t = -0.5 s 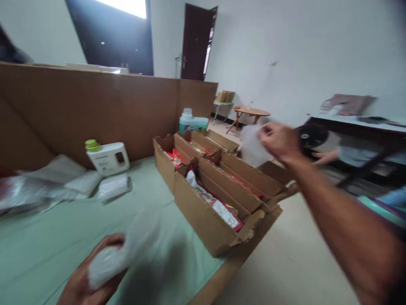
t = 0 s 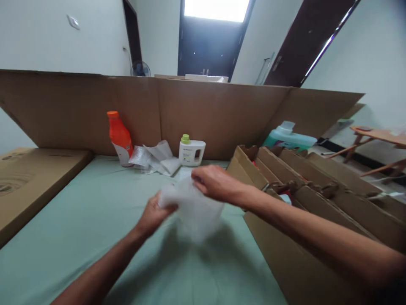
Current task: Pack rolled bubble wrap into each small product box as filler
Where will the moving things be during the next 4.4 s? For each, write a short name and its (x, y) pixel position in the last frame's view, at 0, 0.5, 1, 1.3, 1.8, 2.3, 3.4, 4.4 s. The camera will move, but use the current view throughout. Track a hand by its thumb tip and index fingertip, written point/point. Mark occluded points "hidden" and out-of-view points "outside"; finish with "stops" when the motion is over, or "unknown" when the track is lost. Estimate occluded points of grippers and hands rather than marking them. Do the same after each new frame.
small cardboard box with white and red packets: (304, 250) (304, 250) (304, 250) (304, 250) (317, 253) (153, 242) (157, 206) (153, 204)
bubble wrap strip: (182, 178) (182, 178) (182, 178) (182, 178) (182, 178) (182, 178) hidden (207, 176)
bubble wrap sheet: (171, 198) (149, 165) stops
bubble wrap sheet: (200, 212) (172, 166) stops
left hand: (177, 203)/(174, 198) (147, 172)/(140, 158) (153, 178)/(154, 170) (141, 227)/(146, 213) (138, 260)/(143, 242) (128, 274)/(117, 240) (130, 228)/(128, 229) (126, 228)/(121, 210)
right hand: (193, 183)/(193, 186) (187, 169)/(187, 161) (173, 182)/(178, 174) (215, 225)/(215, 211) (303, 254)/(311, 258) (167, 279)/(167, 285) (187, 180)/(183, 174) (220, 173)/(218, 178)

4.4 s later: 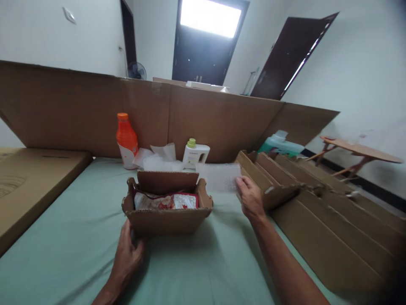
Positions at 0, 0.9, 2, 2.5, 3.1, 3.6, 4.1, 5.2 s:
small cardboard box with white and red packets: (167, 208) (165, 205) (165, 205) (167, 204) (172, 195) stops
bubble wrap strip: (219, 179) (176, 281) (189, 295) (167, 282) (167, 282) (167, 282) (176, 297) (173, 282)
left hand: (142, 233)/(133, 215) (153, 287)/(154, 285) (131, 284)/(133, 270) (143, 236)/(135, 206) (144, 239)/(138, 212) (104, 300)/(110, 263) (110, 293)/(113, 285) outside/(158, 263)
right hand: (233, 176)/(229, 181) (218, 277)/(215, 265) (256, 274)/(255, 270) (188, 238)/(195, 214) (195, 235)/(198, 214) (234, 275)/(235, 253) (227, 288)/(225, 279) outside

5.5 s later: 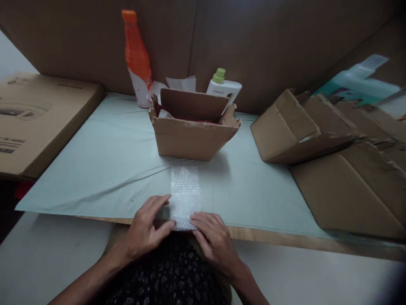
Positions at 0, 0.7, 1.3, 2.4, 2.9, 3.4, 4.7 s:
small cardboard box with white and red packets: (192, 129) (192, 129) (192, 129) (195, 126) (193, 123) (195, 131) (199, 150)
bubble wrap strip: (185, 199) (183, 196) (183, 194) (261, 81) (184, 134) (185, 123) hidden
left hand: (173, 219)/(175, 197) (175, 220)/(181, 207) (166, 203)/(160, 185) (172, 132)/(183, 126) (169, 135)/(180, 125) (176, 138)/(165, 123) unknown
right hand: (197, 227)/(188, 223) (194, 216)/(185, 210) (188, 200)/(184, 192) (261, 86)/(255, 79) (196, 125)/(191, 125) (212, 145)/(215, 138) (207, 163)/(210, 160)

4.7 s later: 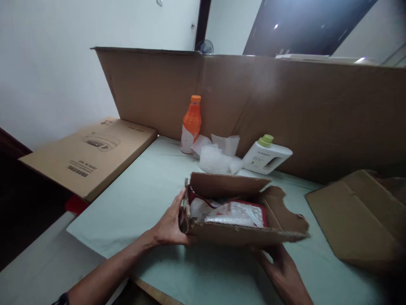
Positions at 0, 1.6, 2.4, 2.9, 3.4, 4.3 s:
small cardboard box with white and red packets: (235, 213) hidden hidden hidden hidden (116, 117)
small cardboard box with red packets: (358, 219) (358, 219) (358, 219) (358, 219) (380, 229) (240, 237)
right hand: (249, 241)/(251, 235) (193, 205)/(190, 195) (191, 206)/(187, 198) (174, 262)/(174, 254) (402, 250)/outside (278, 288)/(282, 263)

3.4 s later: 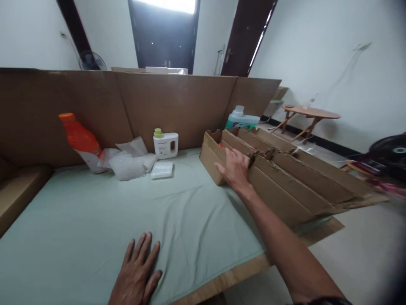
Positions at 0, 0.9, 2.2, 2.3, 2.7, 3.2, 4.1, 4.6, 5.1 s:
small cardboard box with red packets: (223, 157) (171, 212) (130, 209) (132, 207) (140, 197) (145, 188) (140, 175) stops
bubble wrap strip: (162, 170) (162, 170) (183, 172) (194, 192) (194, 200) (194, 200) (145, 260) (142, 272) (139, 268)
left hand: (156, 266)/(161, 243) (136, 244)/(131, 233) (115, 233)/(110, 231) (116, 233)/(109, 231) (118, 225)/(114, 220) (121, 218)/(119, 210) (132, 275)/(120, 245) (124, 269)/(123, 249) (104, 262)/(115, 259)
right hand: (219, 163)/(222, 153) (184, 227)/(186, 209) (188, 168)/(186, 172) (201, 175)/(200, 177) (165, 213)/(166, 199) (171, 203)/(171, 194) (151, 245)/(149, 241) (160, 254)/(163, 253) (171, 229)/(174, 225)

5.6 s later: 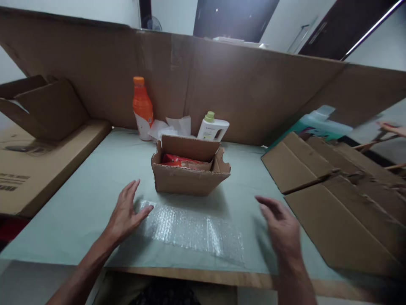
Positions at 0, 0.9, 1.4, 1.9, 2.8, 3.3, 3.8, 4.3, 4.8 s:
bubble wrap strip: (192, 232) (185, 228) (190, 232) (190, 232) (191, 252) (184, 246) (184, 225) (181, 225) (180, 226)
left hand: (150, 202)/(141, 179) (173, 227)/(179, 206) (155, 191)/(150, 172) (163, 180)/(159, 162) (175, 186)/(179, 187) (158, 272)/(175, 238) (170, 238)/(171, 211) (171, 259)/(177, 237) (171, 246)/(177, 232)
right hand: (253, 204)/(251, 196) (191, 217)/(186, 201) (220, 197)/(221, 184) (209, 189)/(210, 176) (218, 286)/(216, 292) (208, 287)/(195, 273) (198, 270)/(196, 247) (190, 251)/(183, 246) (188, 243)/(183, 238)

